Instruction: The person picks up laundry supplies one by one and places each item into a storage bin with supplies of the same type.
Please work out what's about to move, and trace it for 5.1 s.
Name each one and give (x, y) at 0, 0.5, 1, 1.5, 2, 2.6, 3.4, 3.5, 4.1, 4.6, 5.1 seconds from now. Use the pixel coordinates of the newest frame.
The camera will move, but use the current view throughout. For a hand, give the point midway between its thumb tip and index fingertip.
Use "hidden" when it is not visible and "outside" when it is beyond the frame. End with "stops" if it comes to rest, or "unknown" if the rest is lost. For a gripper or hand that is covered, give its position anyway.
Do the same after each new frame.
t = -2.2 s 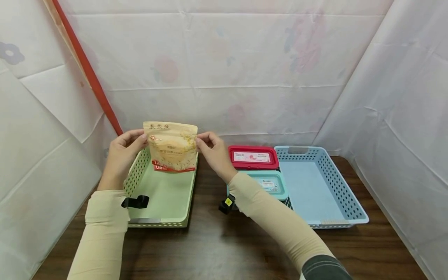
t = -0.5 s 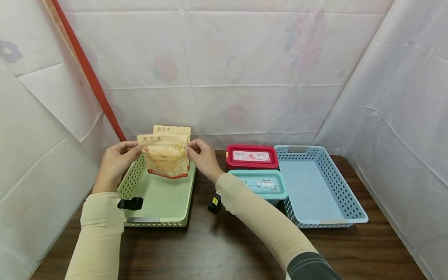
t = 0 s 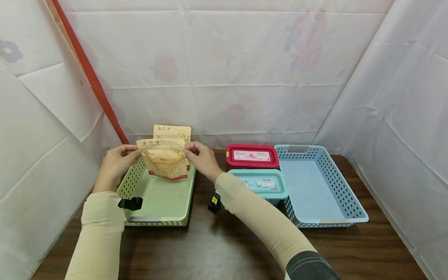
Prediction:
left hand: (133, 149) (134, 151) (134, 154) (136, 154) (137, 154) (136, 152) (130, 146) (130, 145) (134, 143) (149, 146) (174, 153)
right hand: (178, 152) (177, 153) (177, 155) (177, 156) (176, 156) (177, 153) (179, 150) (179, 149) (185, 149) (200, 150) (217, 155)

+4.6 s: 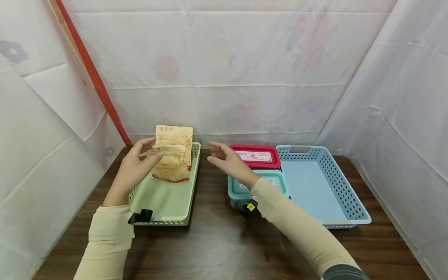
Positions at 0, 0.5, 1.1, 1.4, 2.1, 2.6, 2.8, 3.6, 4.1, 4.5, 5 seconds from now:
left hand: (151, 146) (176, 154) (192, 161) (201, 166) (214, 169) (219, 171) (221, 172) (222, 176) (224, 179) stops
right hand: (202, 150) (218, 155) (230, 159) (235, 161) (253, 166) (267, 167) (272, 167) (281, 175) (280, 176) stops

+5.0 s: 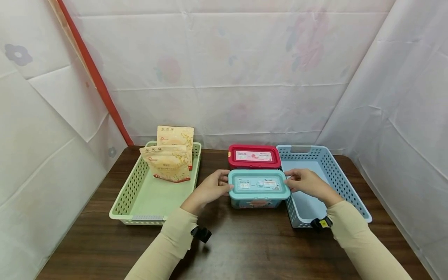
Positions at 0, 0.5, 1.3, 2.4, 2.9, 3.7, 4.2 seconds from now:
teal lidded plastic box: (259, 188) (253, 189) (242, 191) stops
left hand: (226, 179) (220, 180) (208, 182) stops
right hand: (278, 178) (273, 180) (262, 183) stops

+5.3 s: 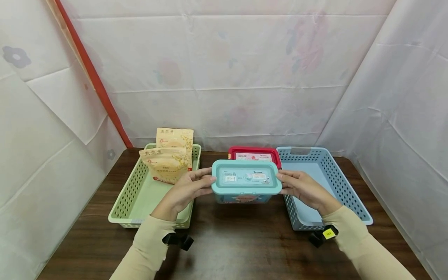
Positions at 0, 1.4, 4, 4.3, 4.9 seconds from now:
teal lidded plastic box: (246, 180) (266, 172) (324, 162) (323, 162) (319, 164)
left hand: (208, 174) (227, 164) (288, 153) (288, 153) (288, 157)
right hand: (271, 174) (292, 167) unknown

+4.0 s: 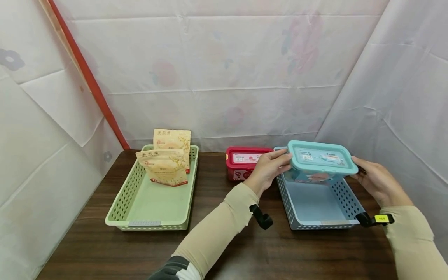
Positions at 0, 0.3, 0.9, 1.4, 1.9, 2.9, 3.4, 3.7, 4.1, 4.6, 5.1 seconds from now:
teal lidded plastic box: (320, 161) (319, 161) (315, 163) (313, 163) (313, 166) stops
left hand: (284, 152) (284, 153) (285, 156) (283, 157) (282, 160) (281, 163) (283, 163) (283, 163) (286, 164) (286, 165) (281, 162)

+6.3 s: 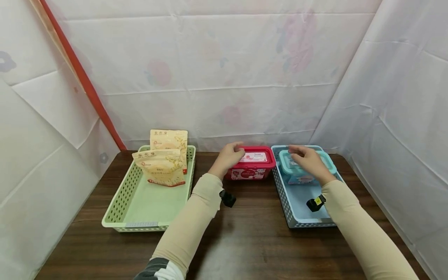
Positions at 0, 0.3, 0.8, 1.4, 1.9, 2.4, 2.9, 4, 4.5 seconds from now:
red lidded plastic box: (250, 163) (250, 163) (250, 163) (249, 163) (249, 163) (249, 163) (246, 165) (239, 171) (236, 174)
left hand: (238, 147) (233, 146) (222, 146) (219, 149) (221, 153) (221, 153) (219, 156) (211, 162) (206, 165)
right hand: (285, 150) (278, 151) (268, 150) (265, 151) (264, 157) (264, 158) (263, 156) (257, 162) (253, 165)

